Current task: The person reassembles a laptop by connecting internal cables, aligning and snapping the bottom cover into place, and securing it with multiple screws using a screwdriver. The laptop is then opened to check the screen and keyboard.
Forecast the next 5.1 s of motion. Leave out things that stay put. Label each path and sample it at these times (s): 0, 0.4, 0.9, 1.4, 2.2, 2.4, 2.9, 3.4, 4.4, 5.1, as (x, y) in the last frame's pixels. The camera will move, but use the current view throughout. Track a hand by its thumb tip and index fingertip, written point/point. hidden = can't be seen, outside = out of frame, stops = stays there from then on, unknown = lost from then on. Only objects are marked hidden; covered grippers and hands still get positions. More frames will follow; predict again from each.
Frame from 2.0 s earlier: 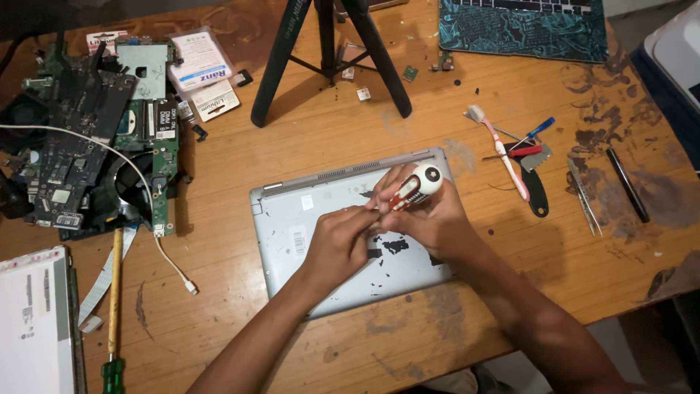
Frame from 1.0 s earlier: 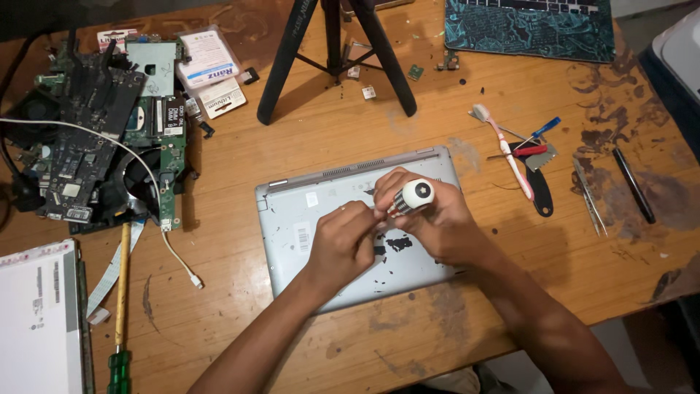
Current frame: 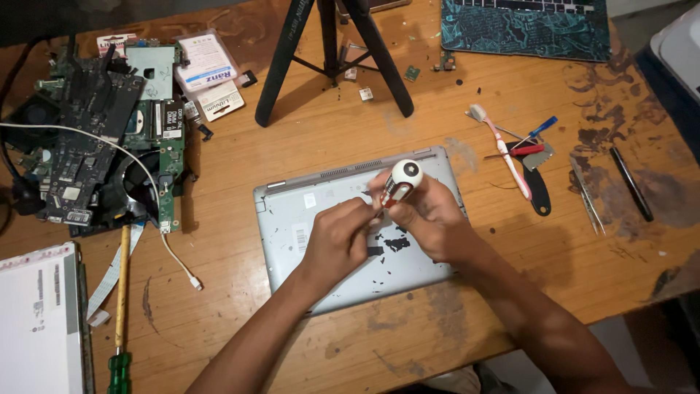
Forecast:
flag-patterned screwdriver: (393, 194) (395, 202) (397, 204) (399, 200) (402, 205) (409, 202) (545, 150) (549, 112) (571, 145) (576, 151)
left hand: (363, 225)/(378, 211) (362, 227)/(379, 213) (363, 228)/(378, 216) (363, 227)/(377, 217) (362, 228)/(375, 225) (374, 226)/(380, 217) (381, 225)/(381, 205) (364, 227)/(380, 207) (371, 222)/(375, 206) (370, 223)/(374, 210)
right hand: (389, 209)/(377, 196) (385, 217)/(376, 206) (389, 220)/(379, 208) (386, 221)/(382, 204) (394, 220)/(378, 209) (406, 215)/(391, 203) (530, 157)/(525, 143) (536, 120)/(552, 112) (561, 143)/(576, 141) (460, 145)/(472, 136)

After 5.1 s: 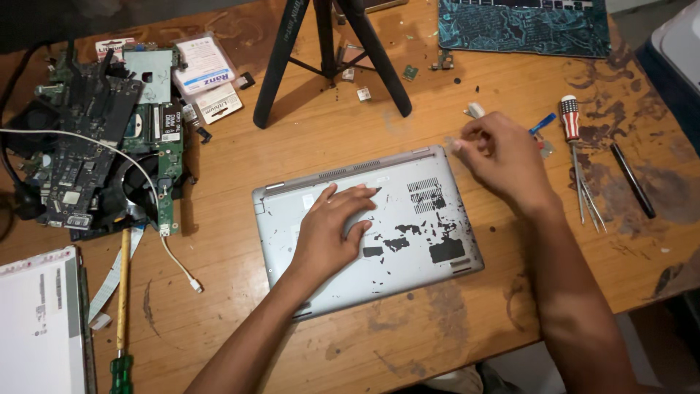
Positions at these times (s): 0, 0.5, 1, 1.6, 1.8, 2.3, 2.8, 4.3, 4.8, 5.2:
silver Dell laptop: (366, 232) (366, 232) (364, 234) (365, 233) (365, 235) (363, 230) (360, 233) (339, 223) (361, 198) (360, 253)
left hand: (367, 224)/(371, 210) (364, 216)/(364, 204) (307, 255)/(264, 280) (290, 255)/(262, 282) (282, 251)/(261, 281) (271, 241)/(264, 273) (268, 238)/(264, 271) (227, 264)/(222, 209) (295, 245)/(291, 213) (272, 235)/(284, 212)
right hand: (456, 145)/(468, 135) (435, 161)/(448, 146) (432, 196)/(476, 211) (441, 198)/(484, 216) (442, 197)/(485, 221) (425, 218)/(451, 182) (390, 300)/(358, 256) (391, 216)/(367, 201) (425, 151)/(396, 113) (436, 253)/(417, 235)

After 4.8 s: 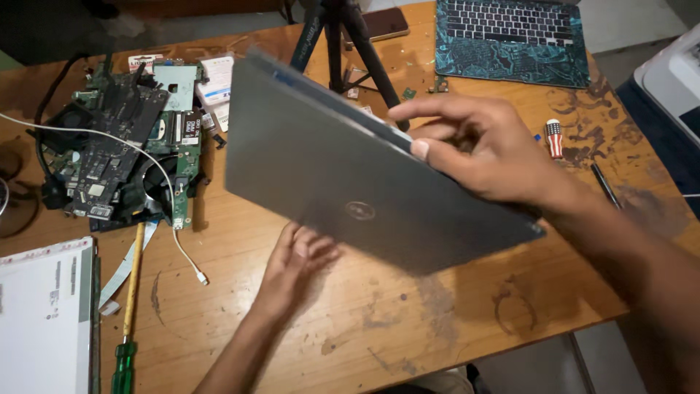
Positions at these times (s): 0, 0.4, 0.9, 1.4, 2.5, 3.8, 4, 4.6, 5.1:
silver Dell laptop: (363, 186) (358, 250) (357, 221) (362, 213) (354, 222) (341, 193) (340, 189) (345, 185) (345, 182)
left hand: (299, 242)/(296, 216) (280, 229)/(292, 210) (329, 215)/(318, 162) (320, 316)/(328, 248) (233, 200)/(238, 184) (197, 106)/(220, 135) (200, 107)/(230, 121) (203, 96)/(235, 100) (211, 105)/(228, 98)
right hand: (420, 151)/(396, 118) (432, 256)/(414, 240) (411, 277)/(397, 247) (401, 269)/(388, 241) (385, 274)/(372, 265) (407, 327)/(419, 317) (411, 186)/(411, 184) (380, 216)/(397, 211) (379, 218)/(402, 217)

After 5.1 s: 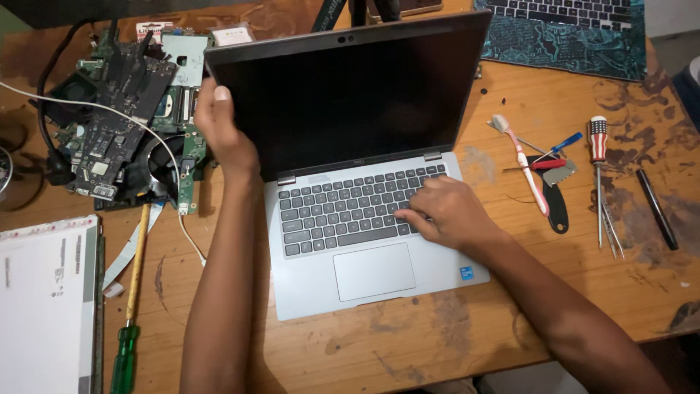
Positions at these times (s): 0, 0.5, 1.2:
left hand: (222, 87)/(241, 79) (222, 74)/(212, 57) (221, 95)/(215, 95)

